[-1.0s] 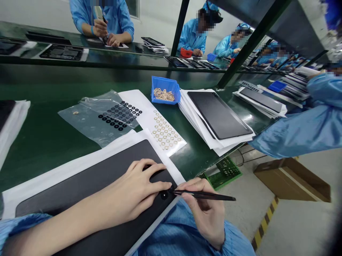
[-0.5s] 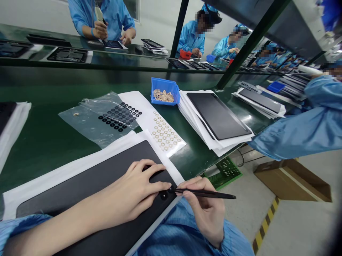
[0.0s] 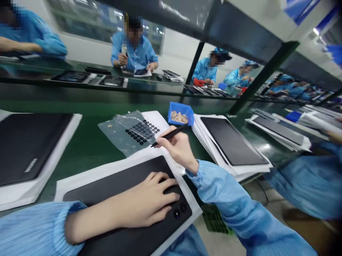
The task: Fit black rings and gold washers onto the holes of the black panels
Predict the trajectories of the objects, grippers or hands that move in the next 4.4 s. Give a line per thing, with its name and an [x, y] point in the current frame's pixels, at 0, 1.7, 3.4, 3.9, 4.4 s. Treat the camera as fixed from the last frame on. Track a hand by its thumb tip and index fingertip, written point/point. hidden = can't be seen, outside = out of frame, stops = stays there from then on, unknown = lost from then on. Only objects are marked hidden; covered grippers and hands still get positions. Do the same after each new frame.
black tweezers: [170, 134] hidden [171, 121] [185, 126] [183, 129]
black tablet back panel: [128, 210] [128, 210] hidden [32, 139] [32, 139]
left hand: [169, 206]/[178, 201] [142, 150]/[135, 152] unknown
right hand: [158, 139]/[161, 141] [153, 137]/[155, 138] [164, 122]/[167, 131] [177, 124]/[178, 129] [176, 127]/[179, 132]

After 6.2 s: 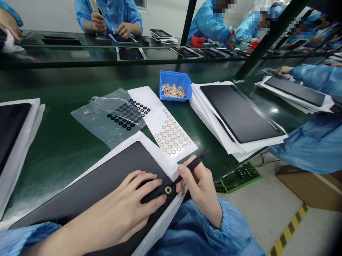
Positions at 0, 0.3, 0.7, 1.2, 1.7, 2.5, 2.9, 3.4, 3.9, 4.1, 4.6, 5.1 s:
black tweezers: [191, 166] [191, 166] [197, 175] [198, 175] [218, 157] [136, 98] [131, 112] [130, 114] [131, 120] [131, 123] [139, 108] [183, 180]
clear plastic sheet of black rings: [108, 117] [108, 117] [108, 117] [108, 117] [108, 117] [111, 120] [111, 118] [101, 115] [100, 113] [101, 112] [101, 117] [95, 123]
gold washer: [168, 190] [168, 190] [169, 189] [169, 189] [176, 177] hidden hidden hidden hidden hidden hidden hidden
left hand: [150, 208]/[167, 199] [148, 205]/[167, 199] [152, 203]/[171, 191] [155, 201]/[169, 190] [155, 198]/[163, 188] [88, 127]/[76, 138] [108, 132]/[100, 155] [123, 124]/[125, 128] [124, 125]/[125, 130] [125, 125]/[128, 129] [120, 122]/[121, 131] unknown
right hand: [179, 165]/[181, 172] [179, 165]/[182, 173] [182, 175]/[181, 180] [183, 178]/[182, 180] [198, 157]/[196, 165] [129, 101]/[136, 104] [125, 115]/[132, 118] [122, 117]/[131, 122] [126, 125]/[131, 131] [126, 128]/[132, 134] [132, 117]/[135, 121] [177, 189]/[180, 194]

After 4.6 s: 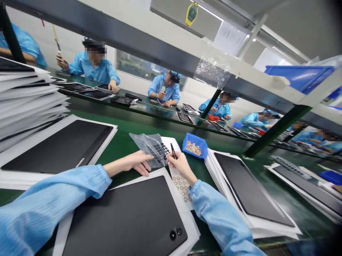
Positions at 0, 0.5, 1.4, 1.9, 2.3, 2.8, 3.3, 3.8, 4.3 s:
black tweezers: [174, 153] [196, 227] [191, 228] [216, 234] [208, 234] stops
right hand: [167, 157]/[167, 160] [189, 233]/[191, 240] [185, 232]/[192, 236] [208, 222]/[196, 233] [194, 229]/[194, 233] [192, 228]/[193, 233] [192, 227]/[192, 230] [192, 230]/[193, 233] [193, 230]/[193, 232]

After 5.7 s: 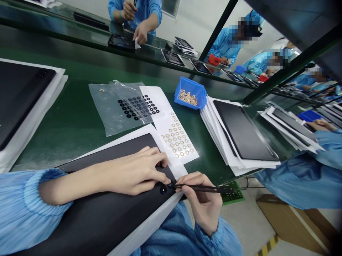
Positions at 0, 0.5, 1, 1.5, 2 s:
black tweezers: [201, 188] [203, 186] [137, 103] [161, 110] [156, 125]
left hand: [155, 179]/[169, 187] [155, 178]/[166, 185] [154, 180]/[153, 182] [127, 124]/[116, 125] [131, 120]/[118, 124]
right hand: [184, 185]/[185, 187] [189, 181]/[189, 184] [123, 114]/[128, 116] [150, 113]/[151, 123] [151, 132]/[159, 133]

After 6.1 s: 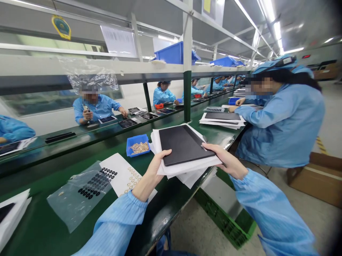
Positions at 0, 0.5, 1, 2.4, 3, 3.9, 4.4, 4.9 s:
black tweezers: hidden [189, 172] [155, 179] [139, 157] [137, 187] [147, 208] stops
stack of black panels with white liners: [184, 145] [143, 195] outside outside stops
gold washer: hidden hidden hidden hidden [121, 214] [128, 237] stops
right hand: [200, 143]/[208, 152] [177, 166]/[180, 177] [143, 174]/[149, 184] [132, 157]/[137, 159] [130, 181]/[136, 188] [143, 208]/[143, 216] [142, 209]/[141, 217] [141, 210]/[140, 217]

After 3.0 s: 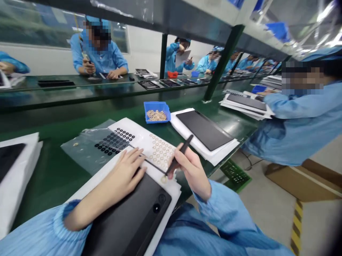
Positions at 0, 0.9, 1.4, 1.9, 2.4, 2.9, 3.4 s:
black tweezers: [179, 156] [181, 176] [181, 176] [181, 176] [187, 179] [186, 183] [173, 105]
gold washer: [164, 180] [162, 198] [162, 199] [161, 198] [161, 197] [161, 196] hidden
left hand: [143, 169]/[145, 159] [141, 213]/[163, 207] [144, 213]/[165, 207] [146, 211]/[165, 204] [145, 210]/[167, 198] [144, 211]/[163, 204] [146, 211]/[158, 208]
right hand: [174, 149]/[174, 157] [176, 175]/[174, 182] [175, 176]/[173, 183] [173, 177]/[172, 182] [179, 179]/[176, 181] [179, 187]/[175, 186] [167, 105]/[170, 107]

